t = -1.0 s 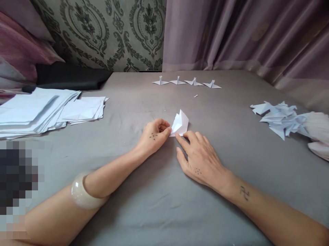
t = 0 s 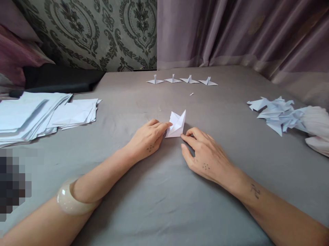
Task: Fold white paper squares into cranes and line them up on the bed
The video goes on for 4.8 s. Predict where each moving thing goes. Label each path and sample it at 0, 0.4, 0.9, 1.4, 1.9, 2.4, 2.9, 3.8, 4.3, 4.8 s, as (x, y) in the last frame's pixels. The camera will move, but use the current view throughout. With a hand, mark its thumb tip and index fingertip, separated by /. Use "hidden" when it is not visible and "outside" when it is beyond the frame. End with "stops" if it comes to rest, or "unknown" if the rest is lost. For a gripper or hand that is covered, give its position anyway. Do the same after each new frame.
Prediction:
partly folded white paper: (176, 125) (177, 125) (175, 125) (168, 128) (167, 129) (167, 125) stops
left hand: (164, 132)/(172, 126) (163, 132)/(171, 125) (161, 131)/(170, 126) (159, 135)/(161, 142) (168, 139)/(165, 146) (168, 134)/(164, 141) (168, 134)/(165, 140) (163, 136)/(161, 139) (163, 134)/(156, 139) (164, 131)/(161, 135)
right hand: (186, 145)/(181, 139) (181, 137)/(184, 128) (186, 127)/(189, 117) (186, 137)/(177, 136) (181, 142)/(176, 141) (180, 136)/(179, 140) (179, 136)/(181, 139) (178, 145)/(171, 142) (178, 147)/(171, 144) (175, 150)/(170, 139)

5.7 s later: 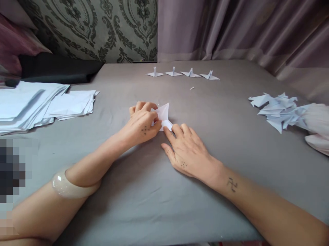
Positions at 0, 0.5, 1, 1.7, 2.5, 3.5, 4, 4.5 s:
partly folded white paper: (163, 116) (163, 118) (174, 112) (175, 120) (170, 119) stops
left hand: (159, 122)/(155, 128) (158, 126)/(157, 127) (167, 122)/(167, 124) (168, 137)/(165, 138) (159, 129)/(161, 135) (159, 128)/(160, 134) (160, 128)/(159, 130) (157, 127)/(166, 126)
right hand: (164, 144)/(164, 130) (165, 144)/(168, 134) (177, 129)/(180, 120) (178, 135)/(176, 136) (173, 127)/(179, 133) (175, 126)/(181, 131) (173, 125)/(180, 130) (175, 126)/(177, 129)

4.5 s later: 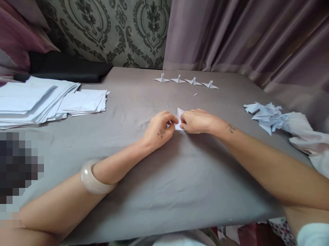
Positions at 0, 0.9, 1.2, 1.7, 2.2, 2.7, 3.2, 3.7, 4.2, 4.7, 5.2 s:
partly folded white paper: (179, 120) (187, 119) (185, 118) (183, 118) (185, 119) (184, 119) (183, 119) (182, 119) (180, 117) (194, 123) (197, 126)
left hand: (170, 126)/(177, 125) (173, 134)/(183, 132) (176, 135)/(182, 133) (178, 135)/(181, 134) (189, 143)/(186, 135) (187, 143)/(186, 136) (181, 136)/(179, 137) (180, 127)/(176, 125) (179, 120)/(174, 117) (179, 117)/(182, 115) (186, 126)/(190, 118)
right hand: (185, 125)/(185, 129) (197, 129)/(191, 123) (193, 128)/(184, 124) (195, 133)/(187, 126) (191, 140)/(186, 131) (192, 139)/(185, 133) (190, 140)/(185, 131) (194, 137)/(186, 127) (193, 131)/(189, 120) (202, 129)/(202, 109) (205, 125)/(202, 118)

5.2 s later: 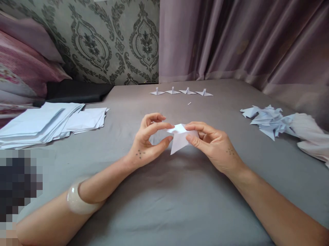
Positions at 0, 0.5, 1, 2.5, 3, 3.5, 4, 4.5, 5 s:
partly folded white paper: (181, 137) (180, 140) (178, 148) (184, 151) (183, 156) (186, 162) (198, 149) (196, 140) (189, 138)
left hand: (171, 138)/(173, 129) (171, 136)/(177, 136) (177, 142)/(179, 142) (181, 144)/(178, 141) (180, 145)/(180, 151) (174, 146)/(177, 150) (162, 128)/(160, 131) (174, 146)/(180, 140) (181, 148)/(179, 144)
right hand: (188, 136)/(186, 130) (185, 138)/(183, 132) (183, 142)/(179, 140) (186, 138)/(187, 142) (184, 142)/(186, 147) (187, 141)/(189, 148) (196, 131)/(198, 135) (189, 138)/(192, 134) (184, 143)/(184, 140)

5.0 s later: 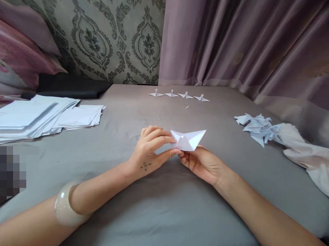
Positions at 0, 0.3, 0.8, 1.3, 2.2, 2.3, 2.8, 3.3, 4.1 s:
partly folded white paper: (187, 141) (176, 133) (174, 133) (173, 136) (177, 137) (177, 137) (178, 138) (177, 143) (174, 147)
left hand: (179, 150)/(177, 146) (172, 137)/(169, 139) (167, 132)/(165, 138) (169, 133)/(168, 136) (171, 140)/(172, 137) (171, 141)/(172, 137) (172, 142)/(172, 139) (174, 144)/(174, 144) (176, 143)/(172, 144)
right hand: (181, 145)/(182, 143) (181, 143)/(178, 144) (182, 140)/(189, 135) (181, 141)/(184, 137) (188, 140)/(184, 133) (187, 141)/(183, 135) (187, 140)/(183, 137) (182, 143)/(178, 141) (180, 146)/(172, 142)

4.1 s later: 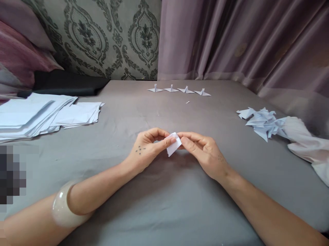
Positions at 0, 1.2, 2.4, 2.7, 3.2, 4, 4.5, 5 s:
partly folded white paper: (174, 143) (177, 139) (157, 116) (160, 121) (161, 123) (159, 130) (156, 132) (157, 127)
left hand: (176, 139)/(172, 140) (173, 136)/(170, 133) (156, 117)/(155, 117) (159, 120)/(159, 122) (160, 125)/(161, 125) (161, 125)/(162, 127) (160, 122)/(157, 126) (159, 120)/(157, 123)
right hand: (180, 142)/(172, 138) (178, 144)/(181, 131) (161, 120)/(160, 121) (162, 124)/(162, 124) (164, 126)/(161, 125) (163, 127)/(161, 127) (160, 128)/(164, 123) (162, 126)/(162, 128)

